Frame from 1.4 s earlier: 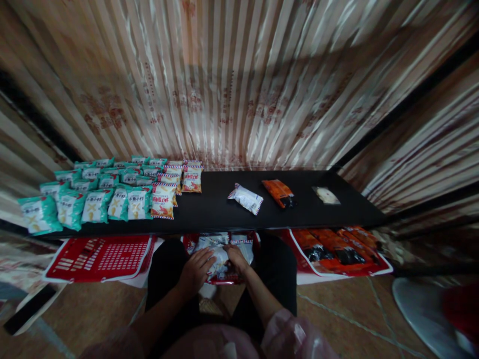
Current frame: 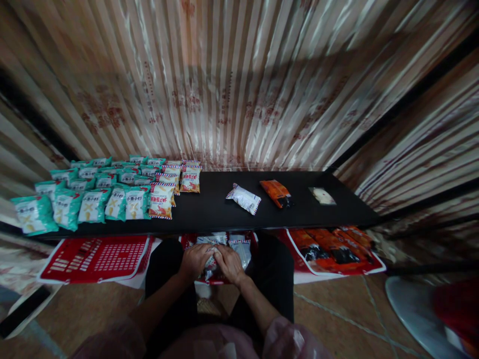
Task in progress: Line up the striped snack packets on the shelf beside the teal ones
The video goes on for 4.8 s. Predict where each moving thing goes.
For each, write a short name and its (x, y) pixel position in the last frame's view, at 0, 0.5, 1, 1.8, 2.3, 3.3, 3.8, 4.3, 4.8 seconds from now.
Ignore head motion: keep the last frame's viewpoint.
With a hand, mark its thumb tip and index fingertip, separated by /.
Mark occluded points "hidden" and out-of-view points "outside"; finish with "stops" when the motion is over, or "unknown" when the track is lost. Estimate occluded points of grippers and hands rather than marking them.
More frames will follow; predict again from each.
striped-edge cream and red snack packet: (212, 262) (211, 259) (211, 255) (209, 245) (204, 241) (202, 229) (200, 222) (195, 212) (196, 208)
left hand: (212, 251)/(214, 249) (214, 247)/(211, 249) (212, 244)/(212, 242) (205, 236)/(207, 236) (200, 230)/(201, 234) (195, 231)/(199, 233) (196, 237)/(195, 226) (191, 226)/(191, 217) (187, 221)/(187, 213)
right hand: (215, 252)/(211, 251) (215, 251)/(215, 255) (219, 245)/(216, 250) (219, 234)/(212, 243) (209, 236)/(204, 238) (204, 227)/(203, 231) (203, 219)/(202, 222) (198, 216)/(197, 219) (196, 212)/(196, 215)

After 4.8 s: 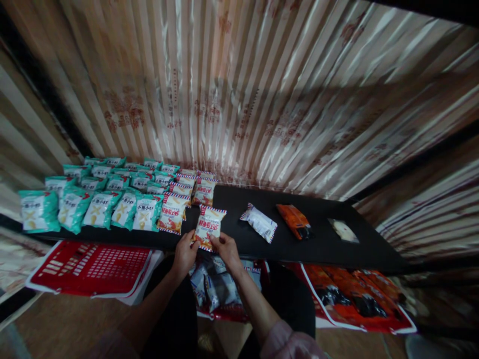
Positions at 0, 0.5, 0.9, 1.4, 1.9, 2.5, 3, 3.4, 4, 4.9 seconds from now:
striped-edge cream and red snack packet: (209, 228) (208, 220) (207, 214) (204, 206) (203, 201) stops
left hand: (197, 241)/(198, 231) (197, 234)/(196, 223) (200, 237)/(201, 222) (199, 231)/(201, 215) (199, 226)/(200, 211) (200, 226)/(202, 210) (201, 226)/(202, 211) (204, 231)/(208, 220) (216, 283)/(223, 272) (215, 301)/(220, 285)
right hand: (210, 235)/(208, 235) (209, 228)/(208, 228) (209, 222)/(208, 221) (206, 214)/(205, 214) (205, 210)/(204, 209) (209, 206)/(211, 199) (208, 209)/(213, 201) (215, 220)/(215, 213) (227, 270)/(221, 258) (234, 292)/(235, 284)

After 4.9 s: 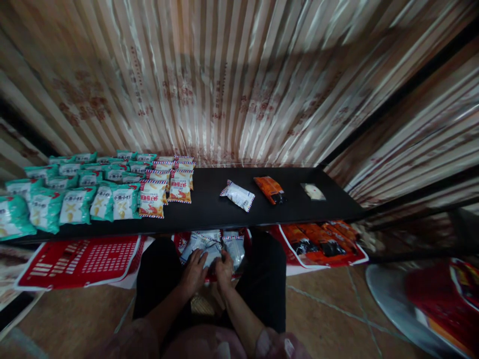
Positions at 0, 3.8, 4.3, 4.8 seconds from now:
left hand: (204, 268)/(208, 255) (206, 256)/(210, 249) (214, 273)/(212, 252) (216, 278)/(212, 252)
right hand: (220, 258)/(221, 251) (212, 251)/(213, 251) unknown

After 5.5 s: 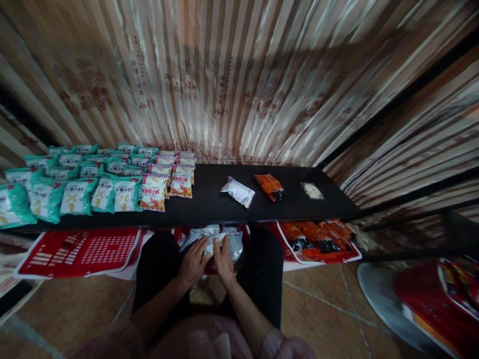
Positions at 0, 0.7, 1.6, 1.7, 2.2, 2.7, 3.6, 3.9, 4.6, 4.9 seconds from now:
striped-edge cream and red snack packet: (212, 248) (207, 255) (210, 249) (210, 248) (210, 246) (208, 242) (204, 232) (204, 228) (194, 221) (189, 219)
left hand: (209, 254)/(211, 241) (208, 246)/(211, 247) (207, 234)/(208, 237) (207, 234)/(207, 235) (208, 234)/(207, 235) (203, 238)/(204, 238) (197, 230)/(199, 225) (198, 243)/(195, 226) (186, 236)/(185, 222) (180, 233)/(180, 221)
right hand: (217, 239)/(225, 235) (214, 243)/(208, 241) (217, 239)/(215, 244) (219, 238)/(216, 243) (222, 233)/(218, 238) (220, 231)/(214, 236) (210, 227)/(207, 233) (210, 223)/(207, 230) (200, 219)/(197, 225) (194, 218)/(192, 222)

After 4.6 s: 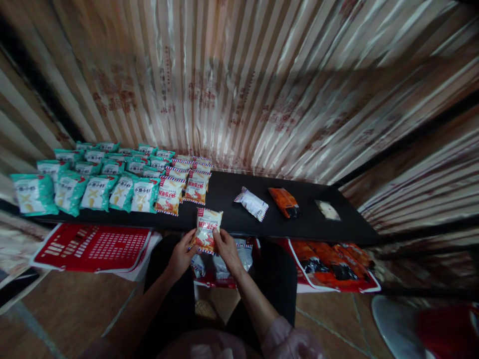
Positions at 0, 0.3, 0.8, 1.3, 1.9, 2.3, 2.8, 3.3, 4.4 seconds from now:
striped-edge cream and red snack packet: (207, 230) (203, 227) (199, 219) (200, 212) (199, 207) (197, 204) (195, 199) (196, 196) (193, 199)
left hand: (199, 245)/(197, 230) (193, 241)/(193, 228) (189, 233)/(189, 222) (189, 232)/(189, 217) (192, 232)/(192, 216) (190, 228)/(191, 212) (188, 223)/(189, 207) (188, 222)/(190, 205) (191, 224)/(193, 209)
right hand: (215, 229)/(210, 234) (209, 227)/(206, 231) (201, 228)/(202, 221) (201, 221)/(203, 215) (200, 215)/(202, 210) (198, 212)/(200, 206) (195, 208)/(198, 202) (196, 206)/(198, 200) (199, 211)/(204, 200)

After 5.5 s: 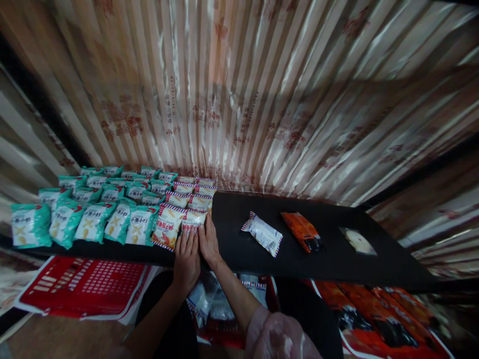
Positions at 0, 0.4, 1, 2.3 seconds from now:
right hand: (202, 226)/(207, 214) (211, 217)/(214, 210) (212, 207)/(212, 201) unknown

